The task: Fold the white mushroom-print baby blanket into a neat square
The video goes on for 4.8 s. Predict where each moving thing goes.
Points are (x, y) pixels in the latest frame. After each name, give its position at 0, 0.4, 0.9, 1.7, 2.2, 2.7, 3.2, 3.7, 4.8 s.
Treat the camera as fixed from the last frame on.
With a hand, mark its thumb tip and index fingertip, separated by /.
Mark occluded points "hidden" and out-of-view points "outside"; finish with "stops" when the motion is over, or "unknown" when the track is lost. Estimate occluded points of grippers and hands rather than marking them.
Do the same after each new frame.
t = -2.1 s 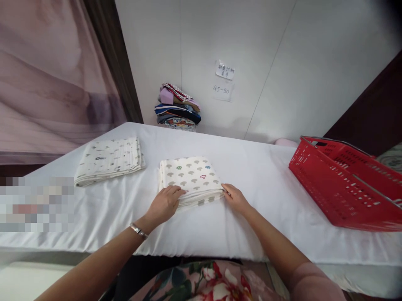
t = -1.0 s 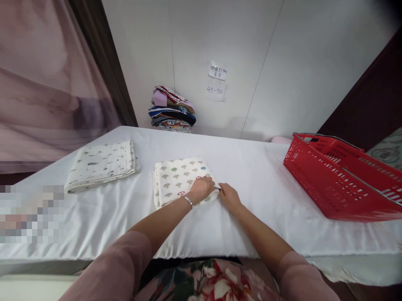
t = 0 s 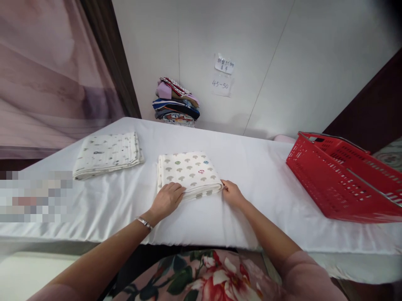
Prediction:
left hand: (183, 193)/(186, 190) (177, 197)/(180, 190) (172, 198)/(176, 192) (170, 199)/(173, 192) (160, 196)/(161, 194) (167, 204)/(161, 191) (156, 197)/(157, 186) (163, 172)/(164, 172) (180, 165)/(174, 158)
right hand: (226, 190)/(217, 182) (222, 190)/(217, 185) (219, 186)/(216, 178) (221, 186)/(215, 176) (214, 189)/(204, 180) (187, 197)/(179, 188) (190, 197)/(181, 192) (193, 164)/(189, 159) (184, 164)/(187, 155)

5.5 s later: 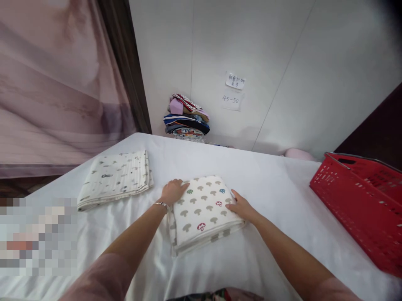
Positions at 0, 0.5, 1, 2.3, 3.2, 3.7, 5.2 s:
white mushroom-print baby blanket: (202, 209) (209, 199) stops
left hand: (187, 183)/(183, 184) (190, 194)/(183, 191) (207, 204)/(207, 194) (229, 207)/(224, 211) (228, 205)/(225, 210) (227, 205)/(225, 209) (209, 176)/(203, 169)
right hand: (228, 203)/(233, 189) (241, 176)/(237, 175) (221, 217)/(218, 205) (235, 208)/(235, 209) (235, 200)/(233, 206) (233, 203)/(233, 207) (235, 199)/(238, 202)

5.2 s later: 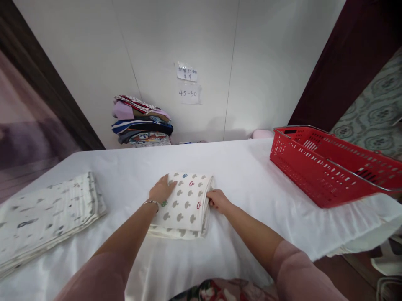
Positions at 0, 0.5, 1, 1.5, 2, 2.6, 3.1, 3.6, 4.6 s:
right hand: (206, 195)/(209, 197) (207, 189)/(208, 191) (209, 187)/(210, 189) (209, 184)/(209, 187) (210, 182)/(214, 176) (207, 213)/(212, 192) (209, 214)/(215, 194) (184, 201)/(186, 182) (181, 221)/(188, 201)

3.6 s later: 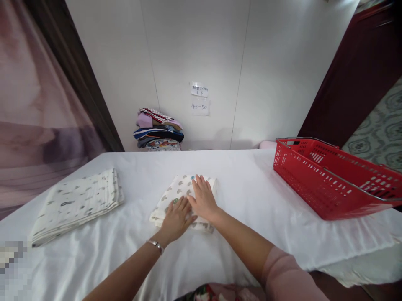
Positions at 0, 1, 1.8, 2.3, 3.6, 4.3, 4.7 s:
white mushroom-print baby blanket: (188, 200) (189, 201) (190, 205) (185, 197) stops
left hand: (194, 216)/(193, 202) (179, 205)/(174, 195) (180, 183)/(175, 180) unknown
right hand: (188, 196)/(191, 181) (184, 216)/(192, 200) (201, 185)/(208, 178) (192, 179)/(194, 172) (208, 211)/(204, 211) (210, 205)/(205, 205) (212, 207)/(209, 210)

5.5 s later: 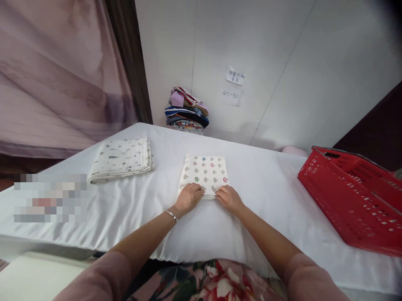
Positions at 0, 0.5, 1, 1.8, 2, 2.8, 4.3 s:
left hand: (203, 193)/(204, 193) (193, 193)/(193, 193) (195, 182)/(195, 183) (199, 179)/(196, 171) (191, 163)/(188, 160) (192, 156)/(187, 160) (180, 193)/(183, 184)
right hand: (217, 195)/(216, 196) (219, 195)/(215, 196) (215, 188)/(211, 188) (207, 167)/(213, 161) (207, 167)/(213, 161) (207, 167)/(212, 161) (193, 193)/(186, 191)

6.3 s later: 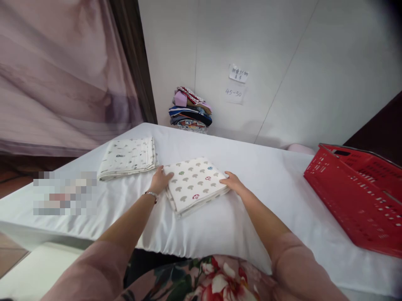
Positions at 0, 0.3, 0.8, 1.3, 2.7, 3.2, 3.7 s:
white mushroom-print baby blanket: (196, 182) (200, 187) (200, 185) (198, 187) (209, 196) stops
left hand: (173, 173)/(164, 166) (176, 175)/(167, 169) (176, 196)/(172, 191) (176, 190)/(169, 189) (185, 193)/(180, 186) (187, 181)/(178, 174) (195, 178)/(197, 171)
right hand: (220, 182)/(224, 173) (227, 193)/(233, 183) (222, 185)/(228, 178) (220, 185)/(226, 178) (190, 181)/(191, 170) (214, 175)/(213, 167) (215, 177)/(215, 172)

